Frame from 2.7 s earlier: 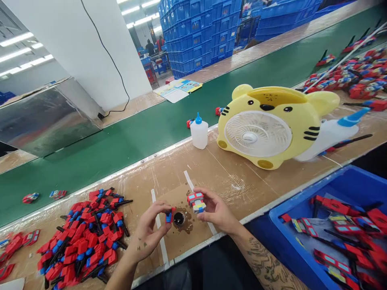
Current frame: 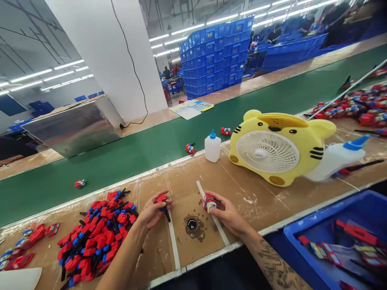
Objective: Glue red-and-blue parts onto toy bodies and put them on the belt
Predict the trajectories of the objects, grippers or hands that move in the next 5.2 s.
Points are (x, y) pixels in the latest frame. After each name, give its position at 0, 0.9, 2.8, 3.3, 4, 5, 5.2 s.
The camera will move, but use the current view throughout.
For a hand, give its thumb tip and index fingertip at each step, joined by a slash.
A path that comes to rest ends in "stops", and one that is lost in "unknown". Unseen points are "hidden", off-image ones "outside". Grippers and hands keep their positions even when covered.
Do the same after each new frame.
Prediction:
red toy body with white and blue details: (209, 203) (211, 210) (198, 145) stops
red-and-blue part with black antenna: (163, 201) (177, 233) (195, 142) stops
red toy body with white and blue details: (80, 184) (80, 184) (80, 184) (80, 184) (152, 169) (221, 205) (214, 202)
red-and-blue part with black antenna: hidden hidden hidden hidden (119, 191) (194, 222) (186, 213)
left hand: (168, 201)/(169, 193) (175, 232)/(189, 228) (180, 139)/(179, 141) (124, 172)/(125, 172) (121, 184)/(129, 187) (186, 228)/(202, 226) (185, 219)/(186, 206)
right hand: (209, 210)/(205, 193) (219, 212)/(215, 199) (177, 151)/(180, 141) (111, 169)/(107, 167) (166, 172)/(163, 164) (221, 215)/(216, 196) (216, 213)/(212, 195)

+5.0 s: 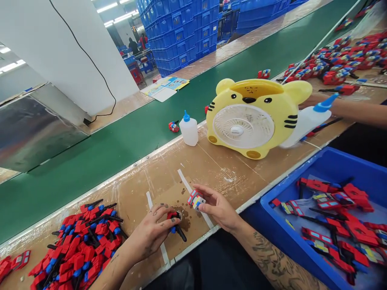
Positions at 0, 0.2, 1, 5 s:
red toy body with white and blue details: (196, 200) (187, 199) (129, 186) (141, 84)
red-and-blue part with black antenna: (173, 219) (146, 217) (98, 186) (137, 81)
left hand: (165, 227)/(181, 222) (163, 220)/(163, 204) (150, 176)/(142, 171) (153, 166)/(165, 173)
right hand: (199, 207)/(194, 186) (193, 208)/(189, 187) (147, 192)/(141, 174) (154, 180)/(160, 186)

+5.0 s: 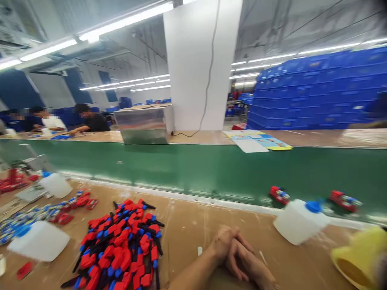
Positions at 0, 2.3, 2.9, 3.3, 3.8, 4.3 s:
left hand: (236, 226)/(245, 248) (242, 242)/(258, 230) (245, 238)/(248, 227) stops
right hand: (229, 245)/(228, 256) (245, 218)/(233, 213) (240, 217)/(233, 219) (239, 219)/(233, 219) (240, 219)/(234, 219) (240, 222)/(235, 221)

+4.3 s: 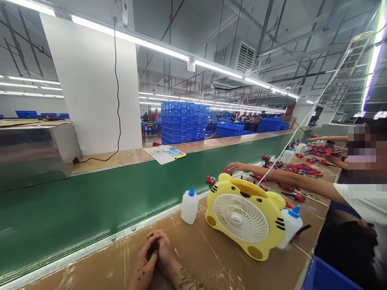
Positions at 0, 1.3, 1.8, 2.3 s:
right hand: (154, 237)/(150, 239) (154, 232)/(150, 237) (232, 244)/(229, 243) (252, 246)/(246, 245)

